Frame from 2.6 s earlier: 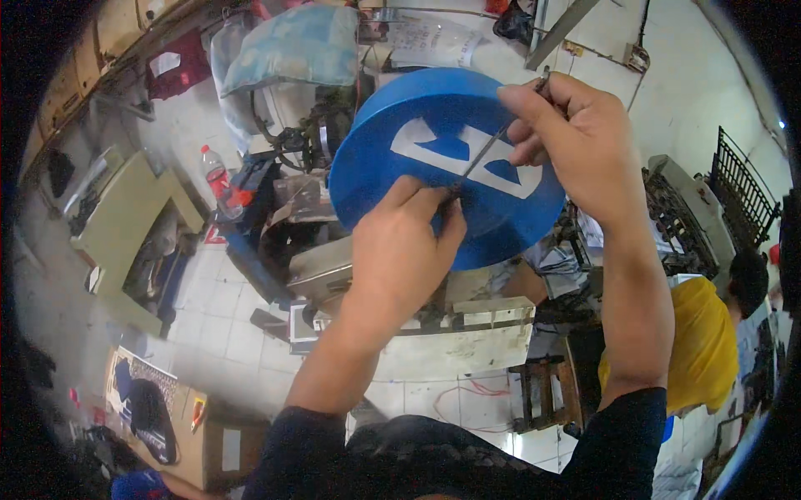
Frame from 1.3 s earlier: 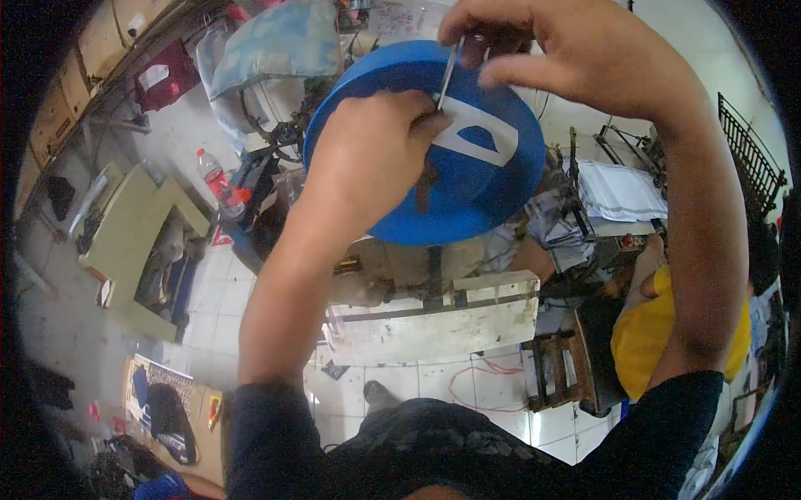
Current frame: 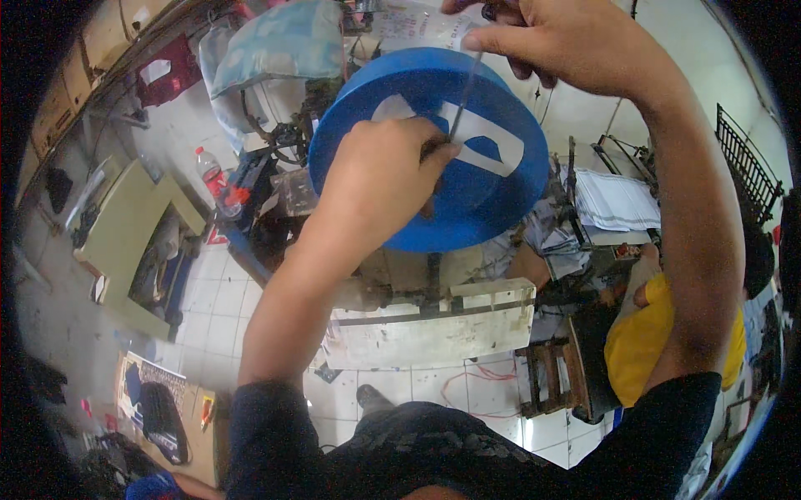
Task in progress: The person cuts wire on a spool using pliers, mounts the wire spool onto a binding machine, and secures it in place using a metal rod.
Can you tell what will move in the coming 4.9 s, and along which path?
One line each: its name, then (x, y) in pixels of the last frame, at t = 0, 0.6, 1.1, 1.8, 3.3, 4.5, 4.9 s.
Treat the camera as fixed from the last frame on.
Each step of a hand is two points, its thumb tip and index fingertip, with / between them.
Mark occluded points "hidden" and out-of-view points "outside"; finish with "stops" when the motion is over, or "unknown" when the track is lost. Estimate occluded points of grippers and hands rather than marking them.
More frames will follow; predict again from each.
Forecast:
metal rod (hex key): (467, 92) (470, 113) (464, 106) hidden (192, 398) hidden hidden
metal rod (hex key): hidden hidden hidden hidden (196, 408) (259, 355) (457, 133)
left hand: (455, 150)/(437, 147) (422, 178)/(419, 165) (415, 187)/(422, 172) (438, 223)/(441, 202) (197, 410)/(198, 410) (256, 366)/(261, 358) (399, 189)/(399, 173)
right hand: (476, 29)/(472, 8) (502, 56)/(511, 67) (458, 31)/(484, 32) (534, 149)/(538, 123) (203, 390)/(202, 392) (264, 370)/(270, 361) (532, 67)/(525, 69)

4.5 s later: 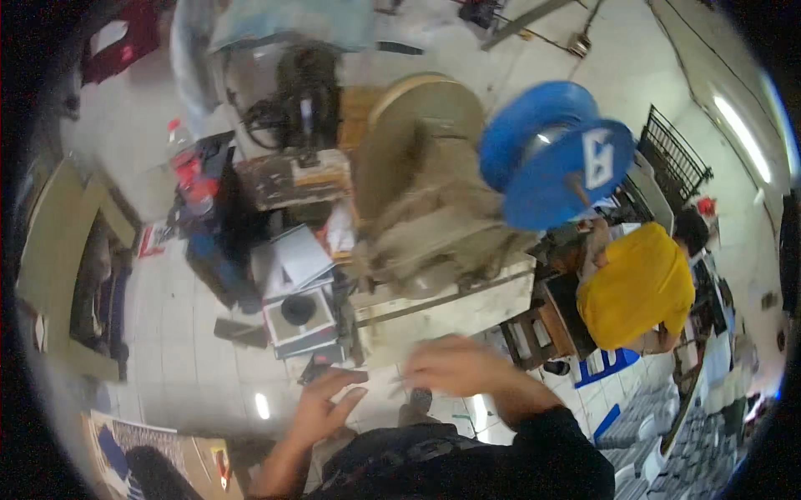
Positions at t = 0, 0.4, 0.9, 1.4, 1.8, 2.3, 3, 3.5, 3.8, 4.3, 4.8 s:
metal rod (hex key): (388, 372) (623, 165) (610, 154) (606, 148) (605, 145) (611, 140) (608, 148) (616, 147) (612, 152) (605, 147) (612, 153)
left hand: (362, 391)/(362, 378) (582, 189)/(579, 177) (575, 180)/(566, 169) (573, 180)/(564, 174) (572, 179)/(565, 173) (594, 169)/(583, 163) (588, 173)/(578, 164) (586, 175)/(577, 167) (571, 185)/(568, 173) (588, 173)/(577, 165) (581, 181)/(570, 171)
right hand: (410, 386)/(403, 374) (664, 147)/(651, 140) (639, 142)/(626, 138) (637, 128)/(625, 135) (630, 129)/(634, 140) (622, 125)/(627, 128) (630, 130)/(627, 107) (661, 166)/(634, 140) (627, 130)/(632, 123) (616, 118)/(607, 107) (641, 144)/(637, 125)

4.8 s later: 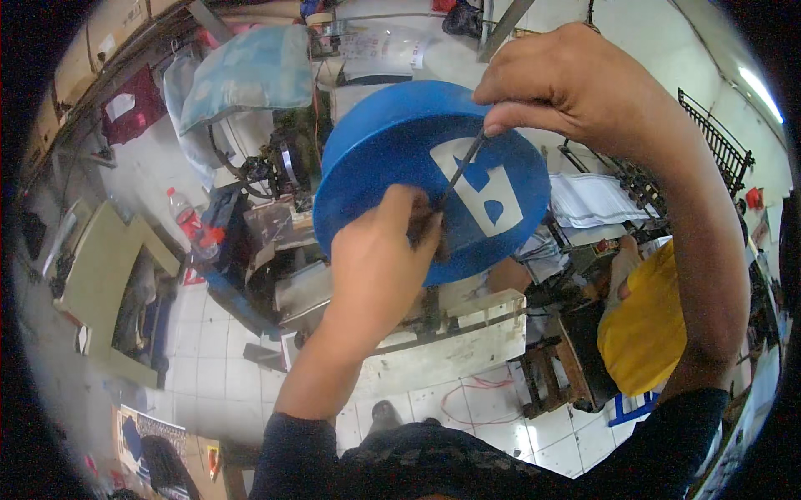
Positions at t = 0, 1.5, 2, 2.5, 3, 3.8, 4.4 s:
metal rod (hex key): (466, 162) (459, 138) (638, 235) (493, 193) (463, 196) (469, 203) (505, 213)
left hand: (439, 216)/(420, 207) (430, 224)/(418, 209) (429, 229)/(420, 210) (436, 277)/(432, 254) (447, 296)/(437, 239) (460, 307)/(452, 236) (458, 304)/(447, 225)
right hand: (496, 129)/(492, 98) (470, 63)/(473, 58) (639, 235)/(626, 193) (489, 205)/(494, 200) (468, 202)/(468, 188) (475, 204)/(492, 198) (510, 220)/(508, 242)

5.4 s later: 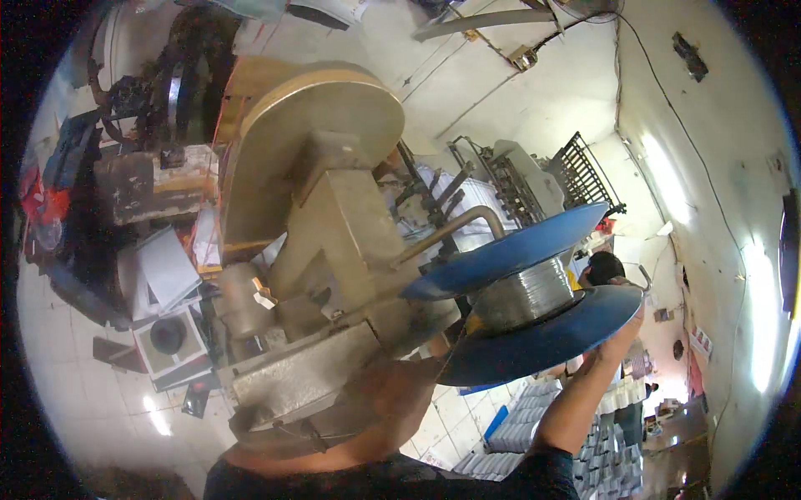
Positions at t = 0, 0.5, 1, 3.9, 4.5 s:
blue wire spool: (523, 296) (528, 298) (533, 293) (293, 480) (293, 480)
left hand: (425, 386)/(434, 363) (427, 389)/(431, 367) (463, 413)/(449, 346) unknown
right hand: (607, 289)/(613, 282) (596, 290)/(604, 281) (606, 263)/(588, 270) outside outside/(223, 487)

